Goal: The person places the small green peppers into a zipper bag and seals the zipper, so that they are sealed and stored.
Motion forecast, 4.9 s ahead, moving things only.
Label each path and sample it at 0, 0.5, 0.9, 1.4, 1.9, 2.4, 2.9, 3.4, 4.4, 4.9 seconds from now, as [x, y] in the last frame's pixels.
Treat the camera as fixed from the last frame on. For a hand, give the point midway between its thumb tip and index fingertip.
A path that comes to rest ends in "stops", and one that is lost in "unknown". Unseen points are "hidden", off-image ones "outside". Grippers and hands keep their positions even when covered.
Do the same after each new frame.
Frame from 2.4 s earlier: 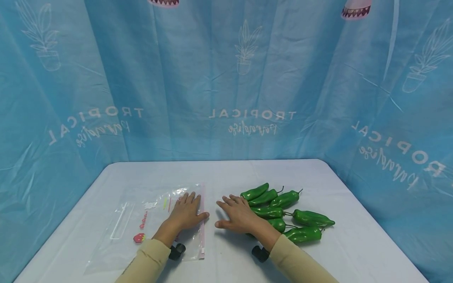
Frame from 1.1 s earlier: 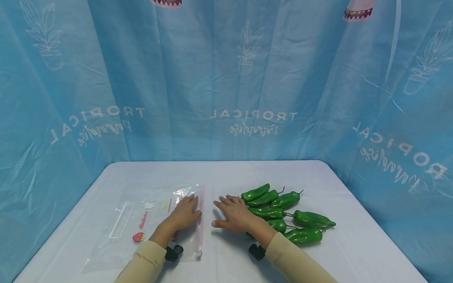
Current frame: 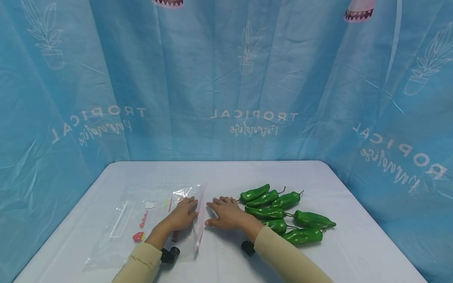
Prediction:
left hand: [192, 207] [192, 208] [192, 209] [191, 211] [192, 213] [192, 213] [189, 211] [188, 209] [184, 203] [183, 203]

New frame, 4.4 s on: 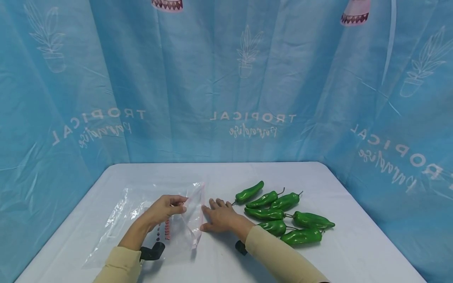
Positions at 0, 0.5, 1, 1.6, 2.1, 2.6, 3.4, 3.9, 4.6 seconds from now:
left hand: [184, 205] [183, 204] [183, 203] [177, 199] [171, 198] [169, 198] [169, 199] [173, 198] [172, 196]

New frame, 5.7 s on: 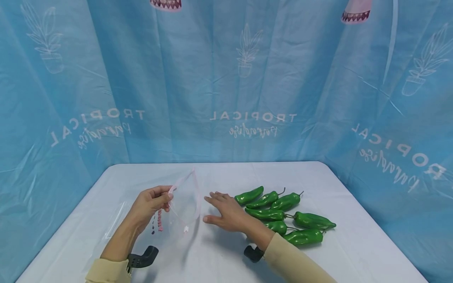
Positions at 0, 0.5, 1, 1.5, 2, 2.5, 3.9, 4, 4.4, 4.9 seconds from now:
right hand: [200, 207] [209, 206] [228, 206] [247, 208] [264, 212] [283, 220] [304, 232] [305, 234] [309, 238] [310, 239]

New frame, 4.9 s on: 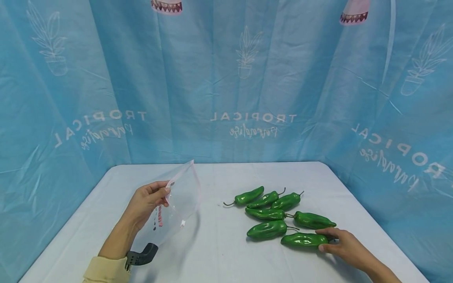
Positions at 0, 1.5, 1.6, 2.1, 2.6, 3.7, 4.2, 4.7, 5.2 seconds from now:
small green pepper: [306, 240] [275, 218] [272, 217] [255, 208] [241, 200] [218, 194] [208, 195] [204, 195] [197, 195]
right hand: [311, 239] [281, 216] [279, 215] [262, 208] [249, 201] [226, 194] [216, 194] [211, 193] [205, 193]

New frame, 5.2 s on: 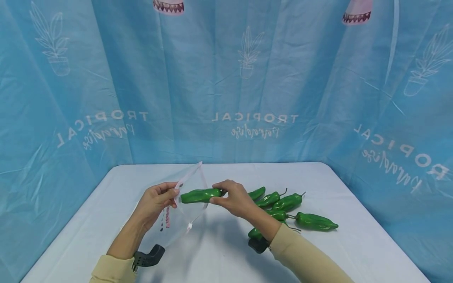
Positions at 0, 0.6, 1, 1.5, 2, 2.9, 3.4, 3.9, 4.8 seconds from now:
small green pepper: [199, 196] [194, 197] [191, 197] [188, 198] [186, 199] [183, 203] [184, 202] [184, 200] [185, 198]
left hand: [176, 188] [177, 187] [177, 187] [177, 187] [177, 187] [175, 184] [173, 182] [173, 180] [173, 177]
right hand: [207, 193] [200, 193] [197, 193] [193, 194] [191, 195] [200, 193] [219, 198] [240, 204] [268, 221]

